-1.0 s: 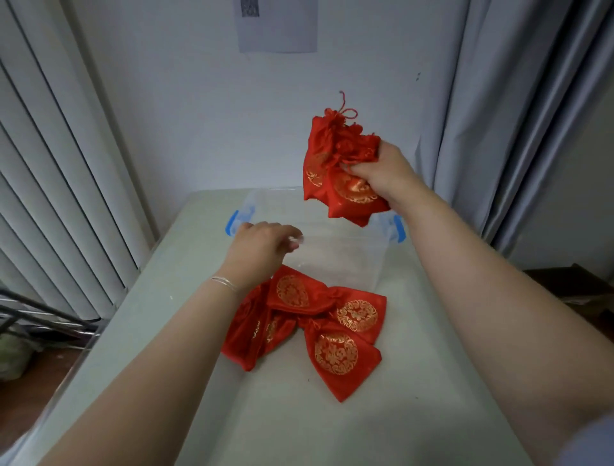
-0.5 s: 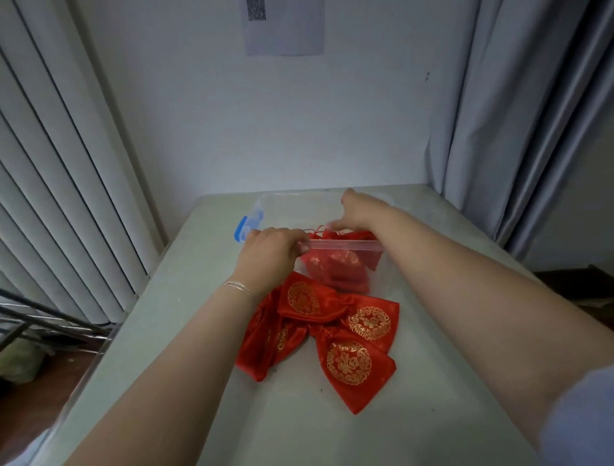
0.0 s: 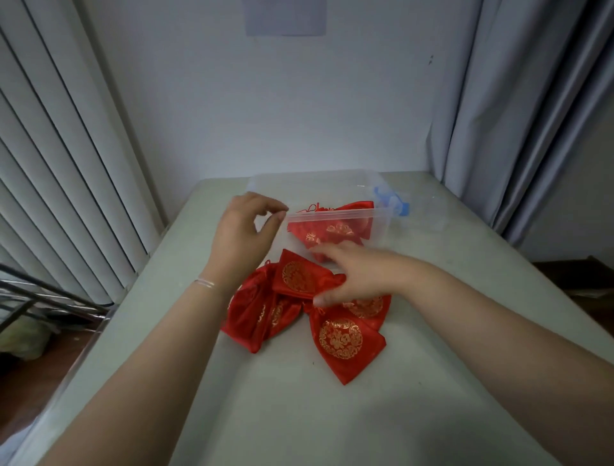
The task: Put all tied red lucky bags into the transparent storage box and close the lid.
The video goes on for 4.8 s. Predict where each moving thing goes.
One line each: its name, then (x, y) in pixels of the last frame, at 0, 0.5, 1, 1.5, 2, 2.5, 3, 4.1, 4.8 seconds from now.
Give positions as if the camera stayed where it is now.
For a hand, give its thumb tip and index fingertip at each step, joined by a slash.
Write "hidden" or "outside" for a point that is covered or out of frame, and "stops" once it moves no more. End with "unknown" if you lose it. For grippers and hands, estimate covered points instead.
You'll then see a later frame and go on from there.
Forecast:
bunch of red lucky bags: (336, 312) (337, 313) (367, 184) (307, 197) (309, 234) stops
bunch of red lucky bags: (258, 310) (265, 315) (270, 284) (263, 142) (292, 209) (286, 229) stops
transparent lid with blue handle: (401, 204) (401, 204) (401, 204) (401, 204) (401, 204) (401, 204) (417, 202) (339, 123) (320, 186)
left hand: (283, 212)/(288, 209) (290, 329)/(285, 255) (277, 290)/(286, 261) (274, 152)/(261, 119) (304, 211)/(306, 166) (294, 187)/(284, 211) (293, 187)/(288, 202) (266, 137)/(242, 125) (263, 195)/(259, 195)
right hand: (314, 302)/(311, 251) (342, 308)/(316, 289) (379, 196)/(357, 177) (317, 208)/(308, 194) (408, 166)/(403, 159) (412, 229)/(414, 213) (426, 224)/(417, 223) (395, 140)/(423, 132) (370, 181)/(383, 181)

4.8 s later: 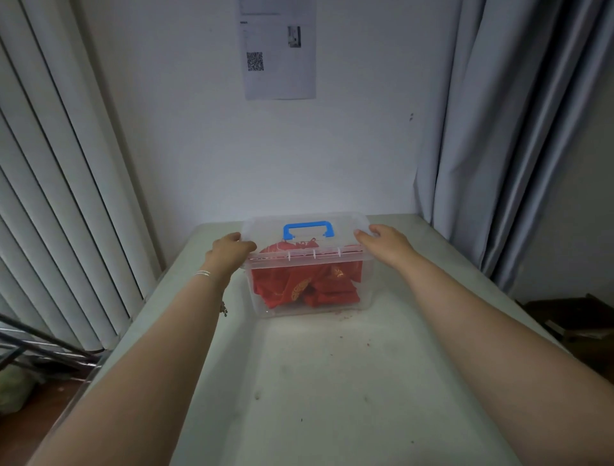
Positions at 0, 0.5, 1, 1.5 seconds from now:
left hand: (255, 244)/(252, 243) (252, 246)/(230, 234) (249, 245)/(228, 228) (235, 239)/(240, 235)
right hand: (356, 229)/(370, 227) (373, 236)/(364, 248) (367, 239)/(369, 244) (369, 237)/(363, 233)

